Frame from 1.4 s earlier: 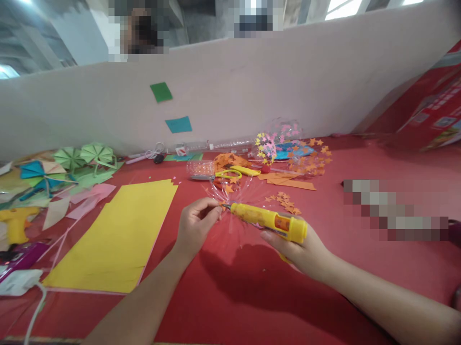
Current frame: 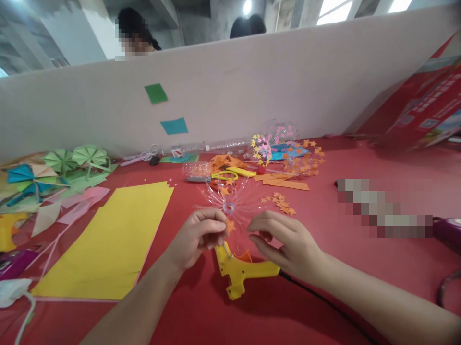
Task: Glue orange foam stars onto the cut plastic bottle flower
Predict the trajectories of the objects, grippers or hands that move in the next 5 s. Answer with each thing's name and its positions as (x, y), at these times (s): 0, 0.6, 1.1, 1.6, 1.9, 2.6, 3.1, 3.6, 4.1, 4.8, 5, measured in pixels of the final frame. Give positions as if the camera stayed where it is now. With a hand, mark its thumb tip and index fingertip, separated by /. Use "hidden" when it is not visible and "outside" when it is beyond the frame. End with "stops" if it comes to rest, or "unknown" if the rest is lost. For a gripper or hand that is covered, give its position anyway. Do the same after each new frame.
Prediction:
orange foam star: (230, 226) (244, 246) (244, 180) (239, 187) (236, 193) (234, 195) (232, 195) (232, 192) stops
left hand: (225, 226)/(223, 230) (238, 246)/(237, 249) (230, 194)/(231, 189) (230, 196)/(232, 192) (230, 197)/(233, 191) (230, 197)/(232, 192) (227, 200)/(232, 194) (229, 201)/(233, 195) (232, 193)/(233, 197) stops
right hand: (254, 238)/(247, 239) (253, 245)/(250, 250) (254, 184)/(253, 186) (251, 187)/(247, 191) (247, 193)/(245, 195) (244, 193)/(242, 194) (242, 196)/(238, 195) (238, 190)/(239, 192) (242, 187)/(240, 190) (241, 191)/(237, 193) (241, 194)/(238, 198)

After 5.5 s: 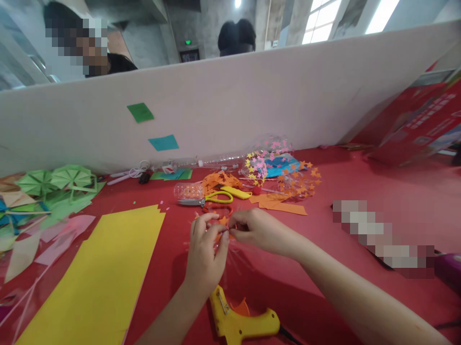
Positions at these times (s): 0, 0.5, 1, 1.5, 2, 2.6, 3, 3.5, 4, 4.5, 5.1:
left hand: (223, 232)/(227, 232) (223, 231)/(227, 236) (224, 231)/(225, 238) (223, 230)/(226, 233) (221, 229)/(224, 231) (208, 227)/(206, 232) (175, 228)/(178, 235) (173, 231)/(175, 241) (177, 255)/(172, 259) (169, 231)/(166, 236) (182, 240)/(180, 245)
right hand: (237, 233)/(232, 236) (240, 229)/(235, 235) (238, 240)/(238, 243) (237, 239)/(235, 242) (238, 237)/(236, 242) (243, 224)/(236, 222) (246, 224)/(241, 226) (271, 226)/(269, 232) (278, 224)/(276, 226) (285, 219)/(281, 219) (261, 229)/(264, 233)

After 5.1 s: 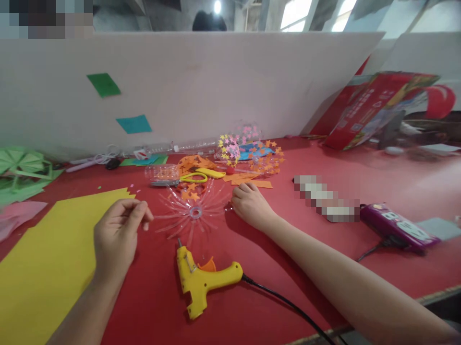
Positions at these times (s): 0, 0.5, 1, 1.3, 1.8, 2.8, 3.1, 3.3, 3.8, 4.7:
yellow hot glue gun: (200, 280) (200, 280) (200, 280) (200, 280) (200, 280) (198, 293) (217, 248) (219, 229) (216, 235) (217, 234)
orange foam star: hidden (242, 182) (196, 247) (156, 215) (166, 217) (153, 205) (159, 212) (198, 236) (202, 242) (170, 215)
left hand: (146, 204)/(144, 211) (157, 218)/(151, 241) (194, 245)/(193, 248) (156, 215)/(156, 219) (164, 213)/(167, 219) (151, 206)/(148, 206) (158, 212)/(156, 212) (193, 236)/(190, 238) (203, 243)/(201, 247) (165, 217)/(168, 222)
right hand: (232, 202)/(235, 207) (244, 182)/(242, 189) (204, 256)/(197, 254) (203, 244)/(193, 237) (219, 215)/(224, 223) (221, 294)/(213, 287) (209, 257)/(216, 254) (208, 237)/(216, 242) (205, 246)/(213, 250) (205, 245)/(216, 250)

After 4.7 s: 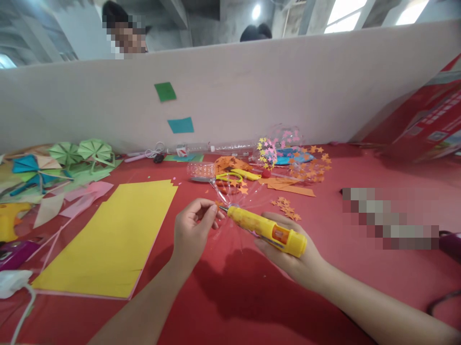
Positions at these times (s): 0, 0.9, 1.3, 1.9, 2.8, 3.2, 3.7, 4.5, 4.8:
yellow hot glue gun: (267, 230) (267, 231) (266, 230) (266, 231) (237, 283) (242, 275) stops
orange foam star: (219, 206) (220, 206) (220, 206) (219, 206) (206, 196) (235, 221) (247, 242) (239, 189) (236, 192)
left hand: (215, 207)/(217, 212) (216, 207)/(218, 213) (215, 207)/(218, 213) (215, 206)/(218, 213) (203, 198)/(204, 201) (233, 221)/(233, 228) (246, 238)/(247, 247) (226, 193)/(228, 191) (225, 195)/(227, 192)
right hand: (254, 238)/(263, 246) (251, 238)/(247, 231) (251, 239)/(246, 231) (251, 239)/(248, 234) (253, 294)/(246, 280) (256, 245)/(252, 250) (258, 242)/(249, 244) (244, 187)/(244, 192) (241, 191)/(241, 195)

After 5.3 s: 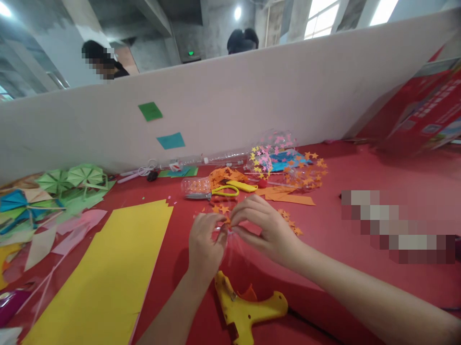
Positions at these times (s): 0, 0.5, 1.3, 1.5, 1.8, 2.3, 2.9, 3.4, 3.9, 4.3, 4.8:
orange foam star: (228, 224) (231, 226) (235, 226) (235, 225) (235, 225) (234, 225) (232, 225) (229, 214) (226, 217) hidden hidden
left hand: (223, 225)/(226, 222) (232, 227)/(229, 220) (231, 231)/(236, 222) (231, 231)/(237, 223) (229, 231)/(236, 224) (230, 231)/(235, 225) (230, 230)/(235, 224) (224, 222)/(227, 220) (216, 217)/(211, 213) (218, 219)/(216, 212) (216, 218)/(216, 213)
right hand: (235, 224)/(234, 230) (238, 225)/(234, 230) (240, 228)/(236, 230) (240, 227)/(238, 231) (240, 226)/(238, 229) (239, 224)/(237, 228) (237, 223)/(237, 224) (245, 214)/(243, 216) (247, 207)/(244, 209) (234, 226)/(223, 211) (237, 221)/(230, 211)

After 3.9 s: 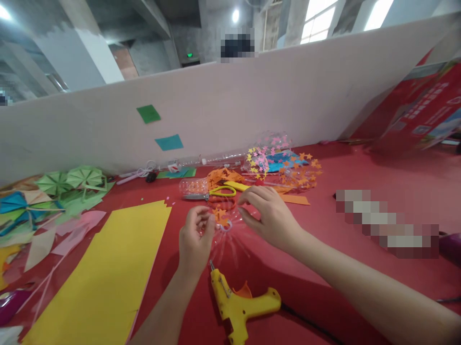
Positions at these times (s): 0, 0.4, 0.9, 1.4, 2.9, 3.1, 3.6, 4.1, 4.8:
clear cut plastic bottle flower: (225, 224) (224, 227) (223, 227) (227, 224) (216, 215) (218, 218) (220, 216) (223, 221) (224, 218)
left hand: (213, 217)/(208, 212) (215, 218)/(212, 212) (213, 217)/(212, 212) (187, 211)/(190, 206) (208, 216)/(208, 212) (211, 217)/(211, 213) (211, 214)/(211, 211) (215, 218)/(215, 212) (232, 232)/(229, 208)
right hand: (242, 206)/(239, 209) (230, 225)/(219, 211) (232, 220)/(226, 210) (237, 203)/(236, 203) (247, 190)/(241, 191) (243, 194)/(235, 199) (241, 202)/(238, 201) (231, 227)/(228, 218) (225, 224)/(231, 217)

